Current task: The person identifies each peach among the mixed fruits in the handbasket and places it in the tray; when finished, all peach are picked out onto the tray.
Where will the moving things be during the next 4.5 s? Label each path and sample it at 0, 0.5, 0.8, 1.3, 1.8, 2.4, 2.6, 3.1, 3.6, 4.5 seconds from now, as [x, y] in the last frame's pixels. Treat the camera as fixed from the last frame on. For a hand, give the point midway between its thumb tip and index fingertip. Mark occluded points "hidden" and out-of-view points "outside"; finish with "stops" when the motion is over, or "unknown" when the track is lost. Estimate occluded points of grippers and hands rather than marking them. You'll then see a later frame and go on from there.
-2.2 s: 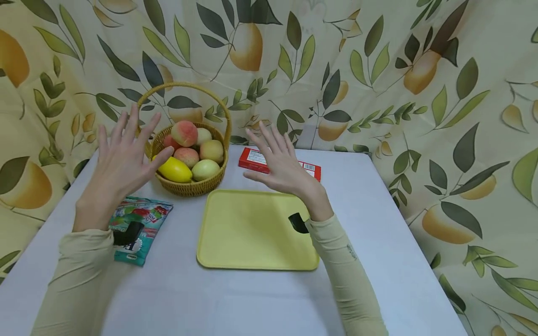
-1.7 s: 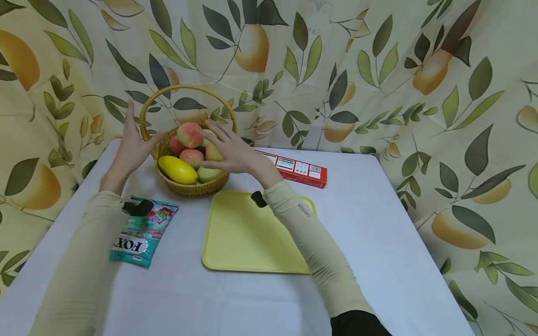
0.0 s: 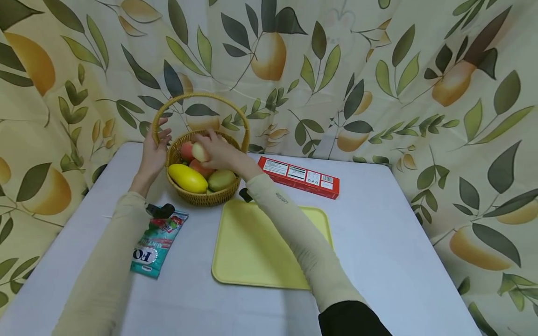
pink and cream peach: [202, 150] [230, 184] [246, 204] [242, 211] [235, 213] [235, 214] [235, 215] [235, 216] [240, 217] [240, 217]
right hand: [206, 153] [233, 187] [247, 206] [244, 215] [237, 217] [236, 221] [236, 222] [235, 222] [234, 187] [228, 151]

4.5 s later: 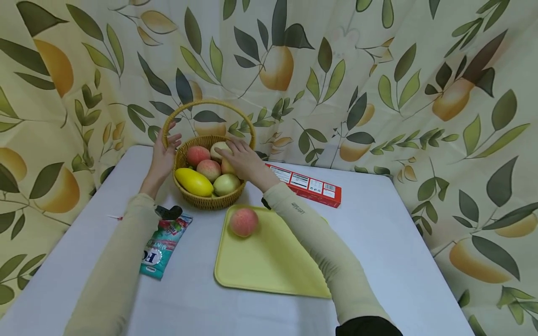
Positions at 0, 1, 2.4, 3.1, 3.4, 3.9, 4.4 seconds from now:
yellow peach with red tip: [230, 165] [231, 166] [289, 208] [288, 220] [281, 222] stops
right hand: [234, 157] [237, 161] [297, 212] [290, 221] [285, 223] stops

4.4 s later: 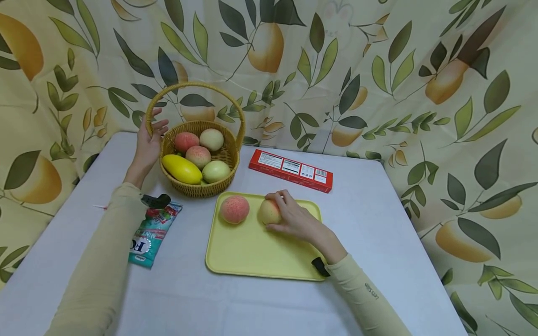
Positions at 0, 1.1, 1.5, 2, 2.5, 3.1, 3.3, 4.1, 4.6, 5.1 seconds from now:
pale peach with pink speckles: [198, 156] [198, 156] [198, 156] [198, 156] [194, 156] [196, 158] [196, 157] [255, 172] [294, 193] [317, 208]
right hand: [275, 212] [273, 207] [259, 192] [225, 164] [199, 154] [197, 156] [201, 157] [254, 176] [293, 197] [318, 208]

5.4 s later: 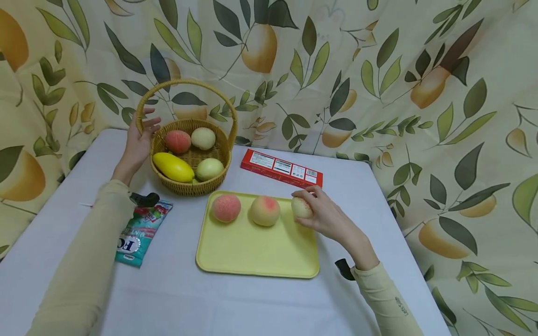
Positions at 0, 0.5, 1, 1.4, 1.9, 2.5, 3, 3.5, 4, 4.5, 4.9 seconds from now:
pale peach with pink speckles: [303, 207] [299, 211] [297, 213] [297, 212] [288, 209] stops
pale green and pink peach: [203, 138] [203, 138] [203, 138] [203, 138] [203, 138] [202, 139] [207, 148] [203, 146] [221, 160] [232, 204] [228, 242]
right hand: [303, 208] [300, 212] [298, 212] [298, 211] [260, 187] [206, 147] [209, 146] [208, 148] [222, 162] [231, 205] [229, 246]

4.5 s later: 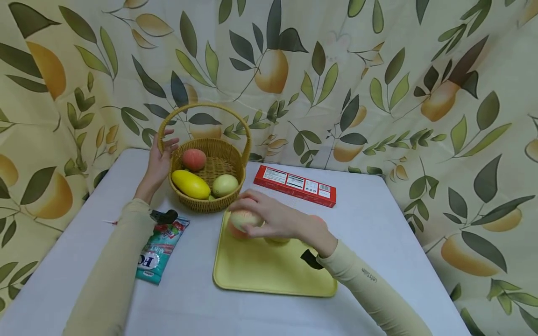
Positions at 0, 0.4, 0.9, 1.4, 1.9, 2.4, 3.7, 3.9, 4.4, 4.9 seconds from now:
pale green and pink peach: [246, 218] [243, 256] [236, 262] [234, 263] [232, 264] [231, 263] [237, 263] stops
reddish pink peach: [194, 160] [194, 160] [194, 160] [194, 160] [194, 160] [194, 160] [191, 159] [192, 159] [212, 161] [243, 172]
right hand: [246, 219] [244, 261] [238, 267] [235, 270] [234, 272] [231, 269] [198, 160] [199, 160] [218, 165] [246, 176]

